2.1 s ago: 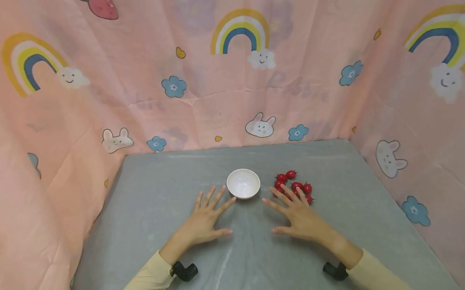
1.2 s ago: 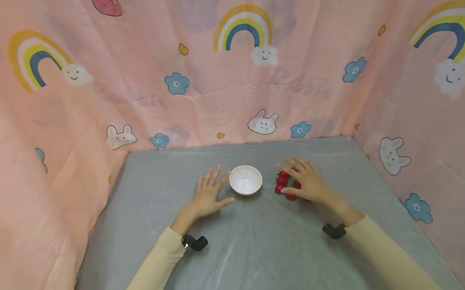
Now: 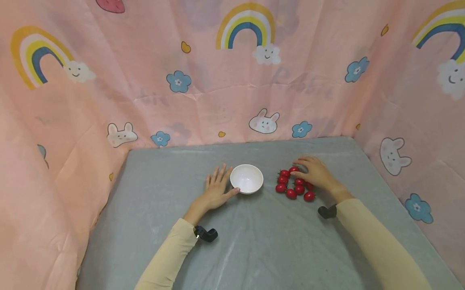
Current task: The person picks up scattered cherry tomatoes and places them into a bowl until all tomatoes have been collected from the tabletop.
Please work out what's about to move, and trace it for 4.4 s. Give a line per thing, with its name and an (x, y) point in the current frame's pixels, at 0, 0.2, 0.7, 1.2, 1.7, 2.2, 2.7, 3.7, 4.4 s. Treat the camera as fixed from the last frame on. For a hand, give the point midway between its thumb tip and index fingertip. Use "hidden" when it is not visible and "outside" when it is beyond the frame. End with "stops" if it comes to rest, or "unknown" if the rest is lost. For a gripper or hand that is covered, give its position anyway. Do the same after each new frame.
red cherry tomato: (294, 171) (294, 171) (294, 171) (295, 170) (297, 166) (295, 163) (287, 162) (263, 161) (250, 165)
right hand: (299, 168) (299, 169) (300, 171) (301, 170) (303, 167) (301, 164) (292, 162) (270, 161) (255, 166)

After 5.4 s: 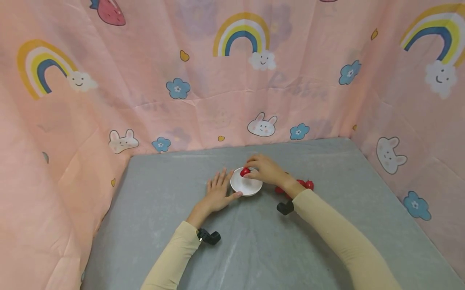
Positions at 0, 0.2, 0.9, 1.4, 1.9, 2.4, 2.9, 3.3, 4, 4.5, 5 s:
red cherry tomato: (245, 172) (244, 176) (242, 187) stops
right hand: (250, 172) (250, 173) (252, 172) (259, 170) (271, 170) (284, 172) (291, 173) (291, 173) (290, 176) (291, 175) (292, 172)

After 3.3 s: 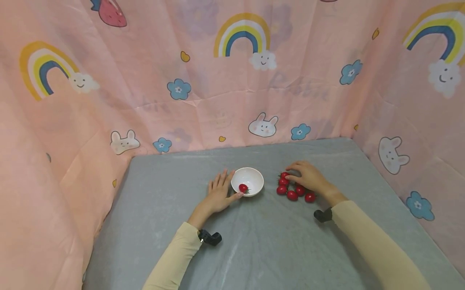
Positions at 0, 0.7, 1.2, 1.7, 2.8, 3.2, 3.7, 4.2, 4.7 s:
red cherry tomato: (285, 176) (285, 176) (285, 174) (286, 171) (282, 167) (275, 166) (267, 167) (261, 169) (253, 172)
right hand: (292, 173) (292, 176) (292, 175) (293, 172) (289, 168) (283, 167) (275, 167) (268, 169) (260, 172)

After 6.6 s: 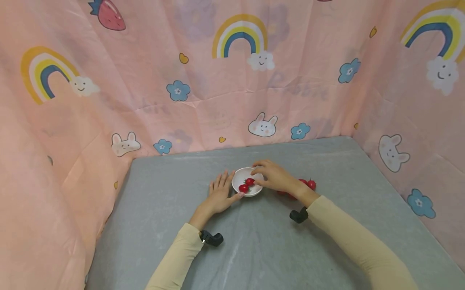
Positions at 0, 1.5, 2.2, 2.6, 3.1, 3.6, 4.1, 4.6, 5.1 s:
red cherry tomato: (283, 183) (283, 183) (283, 183) (283, 183) (284, 182) (283, 181) (284, 179) (286, 174) (285, 167)
right hand: (259, 179) (284, 176) (290, 181) (291, 181) (291, 181) (290, 181) (291, 179) (293, 175) (292, 168)

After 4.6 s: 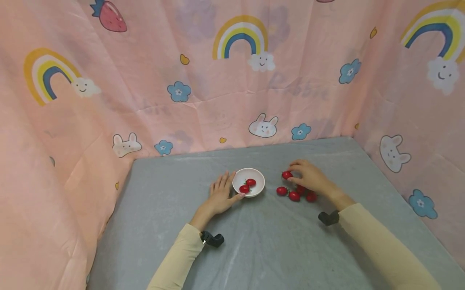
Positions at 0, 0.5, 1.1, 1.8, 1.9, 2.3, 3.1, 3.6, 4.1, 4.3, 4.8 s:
red cherry tomato: (287, 175) (286, 168) (278, 170) (264, 171) (262, 171) (256, 174) (254, 181) (254, 188) stops
right hand: (293, 176) (293, 169) (286, 170) (271, 171) (269, 172) (264, 175) (261, 181) (262, 181) (263, 180) (266, 176) (277, 176)

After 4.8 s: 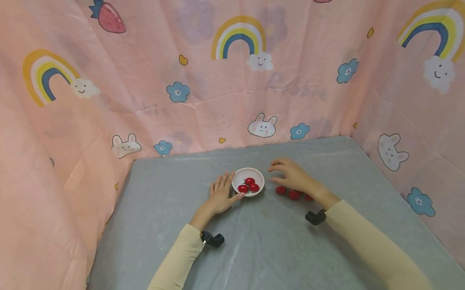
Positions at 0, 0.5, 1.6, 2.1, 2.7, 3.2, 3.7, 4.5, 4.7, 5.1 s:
red cherry tomato: (280, 190) (280, 190) (280, 190) (281, 189) (280, 189) (280, 187) (279, 181) (277, 174) (275, 174) (269, 172)
right hand: (276, 176) (285, 182) (286, 189) (286, 189) (286, 189) (285, 188) (286, 181) (283, 175) (280, 174) (275, 173)

